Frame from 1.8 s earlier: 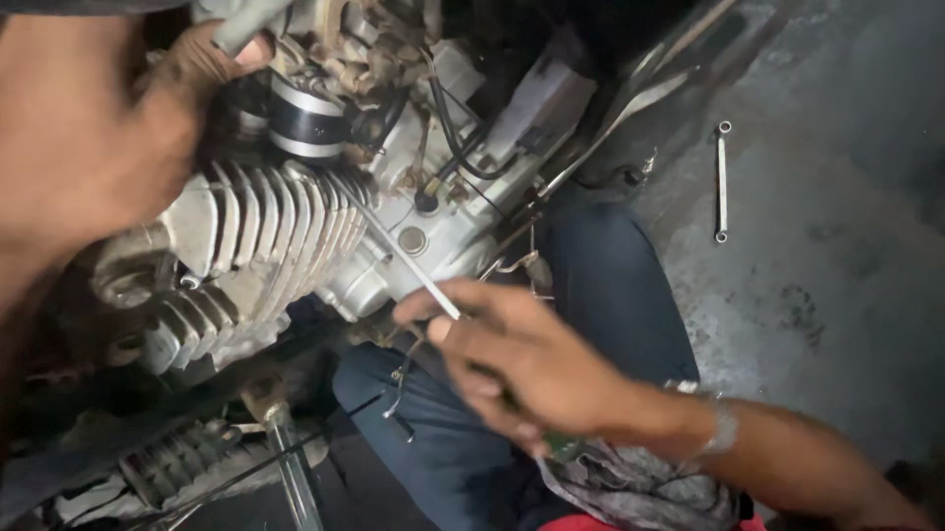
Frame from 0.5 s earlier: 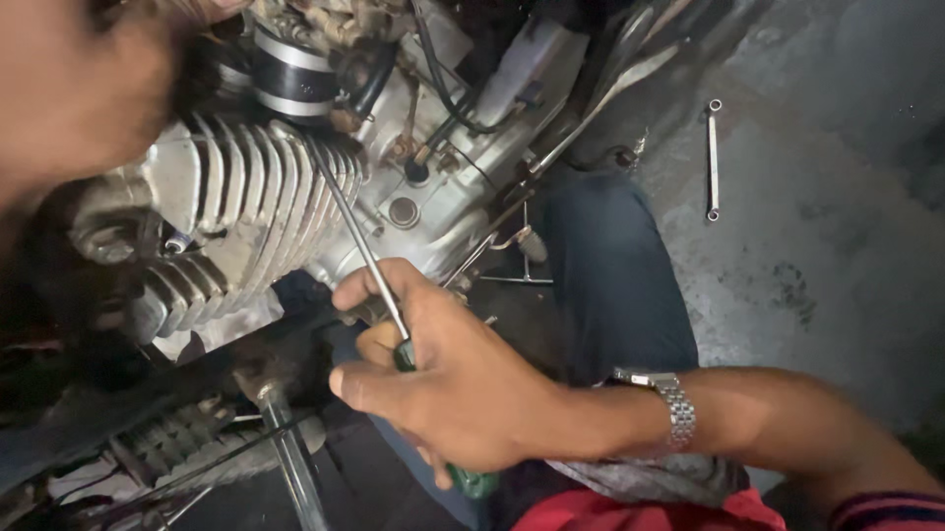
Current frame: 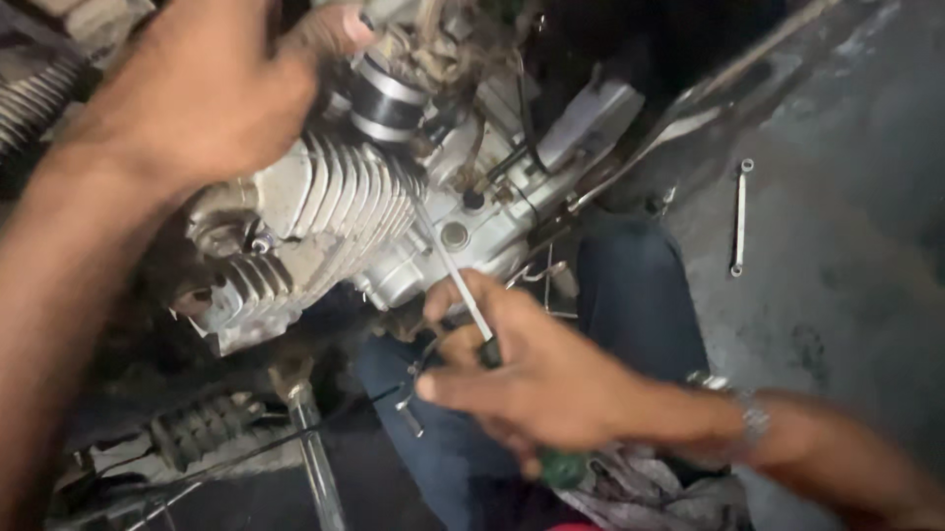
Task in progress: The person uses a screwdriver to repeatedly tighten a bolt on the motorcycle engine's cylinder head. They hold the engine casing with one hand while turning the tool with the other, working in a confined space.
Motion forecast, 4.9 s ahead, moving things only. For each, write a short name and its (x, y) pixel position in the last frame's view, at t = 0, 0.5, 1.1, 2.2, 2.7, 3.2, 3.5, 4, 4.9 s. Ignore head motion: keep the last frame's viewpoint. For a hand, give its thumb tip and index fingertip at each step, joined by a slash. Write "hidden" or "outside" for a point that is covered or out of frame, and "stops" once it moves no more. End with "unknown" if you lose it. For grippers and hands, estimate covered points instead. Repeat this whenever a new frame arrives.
green-handled screwdriver: (484, 330) (452, 334) (491, 296) (439, 325) (445, 303) (452, 312) (436, 325) (431, 304) (473, 212)
right hand: (429, 400)/(435, 336) (361, 399)/(372, 320) (453, 370)/(435, 319) (380, 394)/(385, 317) (384, 353)/(425, 365) (407, 430)/(429, 304) (444, 477)/(417, 406) (430, 474)/(486, 413) (542, 356)/(510, 337)

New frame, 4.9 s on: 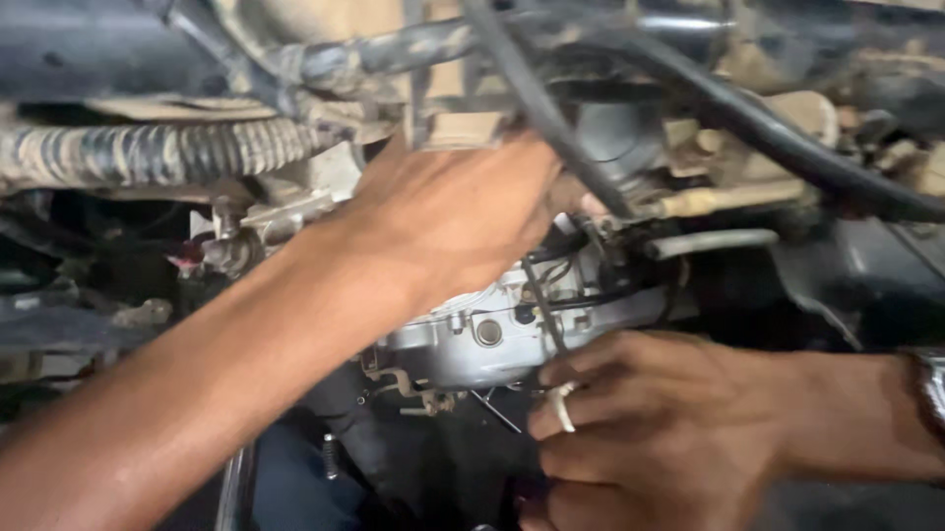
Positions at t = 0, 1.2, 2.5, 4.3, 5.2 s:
green-handled screwdriver: (564, 358) (622, 334) (607, 292) (637, 332) (647, 480)
left hand: (535, 206)/(555, 159) (590, 193)/(580, 165) (579, 130)/(592, 126) (623, 82)/(644, 75) (612, 104)/(630, 76)
right hand: (572, 525)/(552, 492) (677, 500)/(660, 455) (633, 459)/(707, 428) (625, 411)/(660, 428) outside

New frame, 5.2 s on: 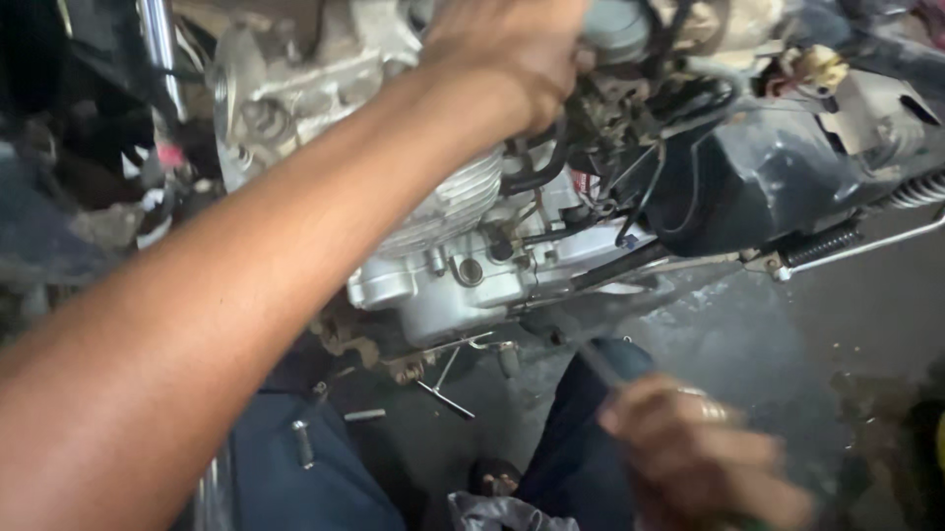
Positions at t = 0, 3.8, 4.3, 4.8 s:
green-handled screwdriver: (620, 386) (514, 256) (523, 275) (511, 251)
right hand: (653, 434)/(691, 435) (536, 259)/(488, 235) (532, 270)/(489, 238) (522, 247)/(487, 216)

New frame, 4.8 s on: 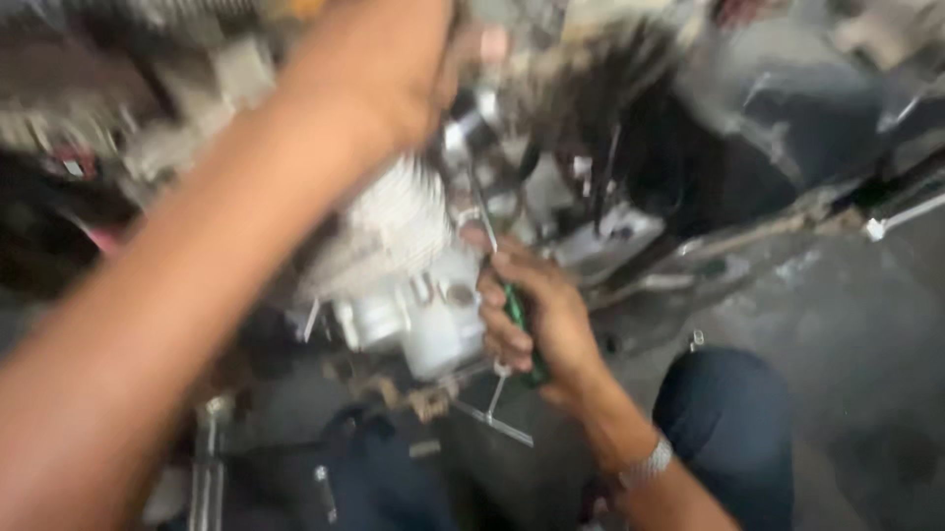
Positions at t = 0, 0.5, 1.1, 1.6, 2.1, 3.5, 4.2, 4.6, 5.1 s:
green-handled screwdriver: (499, 265) (496, 250) (499, 260) (493, 252) (504, 243) (509, 244) (478, 273) (462, 276) (473, 268)
left hand: (482, 39)/(455, 16) (497, 57)/(459, 53) (483, 70)/(462, 54) (462, 80)/(463, 68) (491, 55)/(462, 29) (501, 54)/(445, 49) (507, 50)/(470, 28) (506, 51)/(453, 35) (511, 45)/(473, 15)
right hand: (505, 259)/(472, 233) (505, 254)/(471, 239) (516, 248)/(474, 231) (510, 250)/(471, 243) (526, 249)/(491, 232) (510, 226)/(466, 210) (478, 276)/(445, 252) (463, 267)/(441, 264) (476, 258)/(452, 260)

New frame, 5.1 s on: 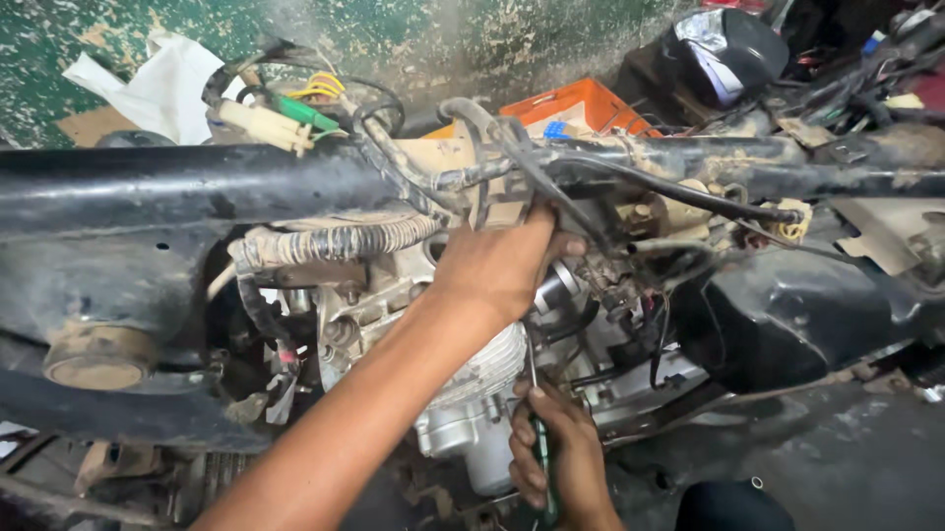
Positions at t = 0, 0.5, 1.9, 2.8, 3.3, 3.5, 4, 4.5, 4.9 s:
green-handled screwdriver: (536, 398) (542, 374) (549, 369) (539, 504) (551, 472) (563, 446) (570, 421) (581, 417) (582, 414)
left hand: (583, 236)/(553, 208) (566, 238)/(544, 224) (563, 239)/(547, 227) (553, 231)/(523, 222) unknown
right hand: (540, 390)/(517, 388) (545, 361)/(522, 354) (558, 346)/(561, 364) outside/(522, 485) outside/(548, 478) (567, 500)/(559, 449) (593, 478)/(588, 431) (611, 463)/(598, 419) (609, 452)/(599, 410)

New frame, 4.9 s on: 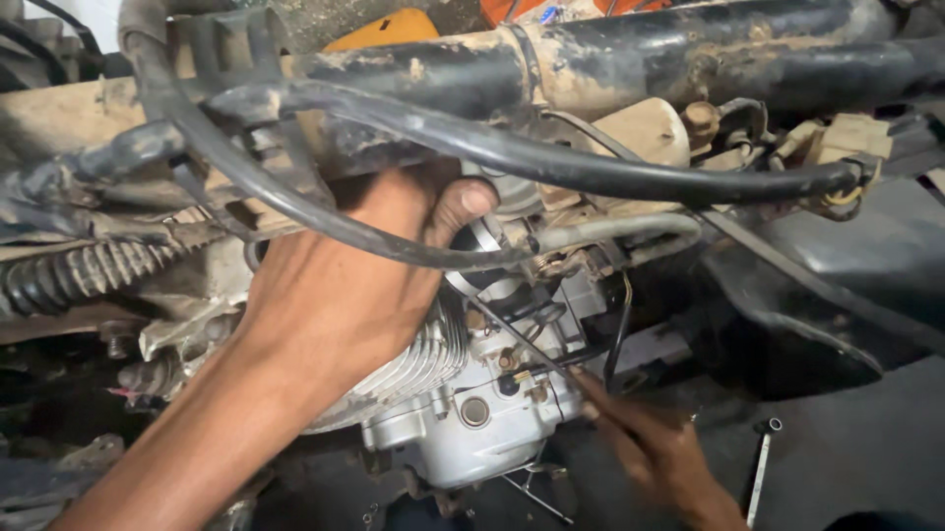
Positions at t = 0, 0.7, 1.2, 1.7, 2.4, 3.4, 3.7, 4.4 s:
green-handled screwdriver: (567, 376) (517, 398) (511, 400) (516, 406) (513, 411) (503, 425) (507, 414) (515, 404)
left hand: (484, 199)/(438, 198) (490, 185)/(452, 171) (483, 185)/(446, 188) (495, 221)/(433, 238) (505, 203)/(420, 250) (489, 193)/(412, 223) (467, 190)/(404, 201) (467, 372)/(486, 318)
right hand: (598, 416)/(585, 372) (543, 435)/(539, 390) (522, 445)/(520, 402) (533, 440)/(508, 387) (525, 433)/(492, 395) (509, 448)/(470, 422) (509, 435)/(469, 411) (520, 425)/(507, 406)

